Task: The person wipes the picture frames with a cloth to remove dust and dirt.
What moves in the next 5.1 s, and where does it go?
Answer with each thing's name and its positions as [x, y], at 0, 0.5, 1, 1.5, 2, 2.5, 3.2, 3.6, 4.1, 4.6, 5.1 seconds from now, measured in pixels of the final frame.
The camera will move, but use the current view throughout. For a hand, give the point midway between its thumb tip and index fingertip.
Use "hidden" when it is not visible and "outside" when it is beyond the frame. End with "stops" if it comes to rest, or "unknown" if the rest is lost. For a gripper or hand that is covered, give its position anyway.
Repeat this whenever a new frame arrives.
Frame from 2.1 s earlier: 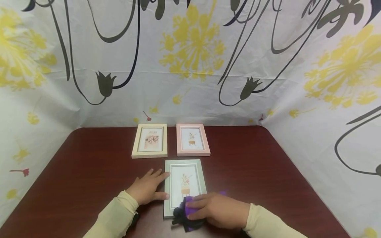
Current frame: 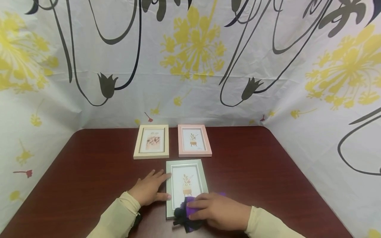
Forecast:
purple and black cloth: [191, 213] [196, 197] [193, 170] [196, 192] [195, 189] [192, 172] [189, 168] [182, 168] [182, 168] [189, 168] [181, 168]
right hand: [200, 220] [204, 198] [200, 172] [203, 195] [201, 191] [199, 174] [197, 169] [189, 170] [190, 170] [196, 169] [188, 170]

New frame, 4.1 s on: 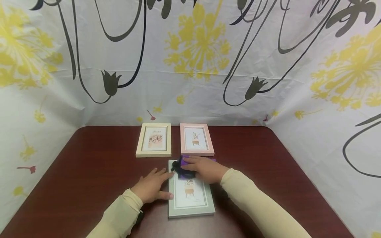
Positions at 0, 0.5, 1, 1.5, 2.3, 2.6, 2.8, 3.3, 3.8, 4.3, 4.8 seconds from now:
purple and black cloth: [185, 167] [191, 167] [183, 167] [191, 168] [197, 167] [187, 168] [183, 168] [195, 166] [183, 168] [196, 167] [231, 160]
right hand: [192, 169] [198, 168] [190, 169] [198, 168] [204, 168] [195, 169] [191, 169] [200, 169] [190, 170] [204, 167] [231, 159]

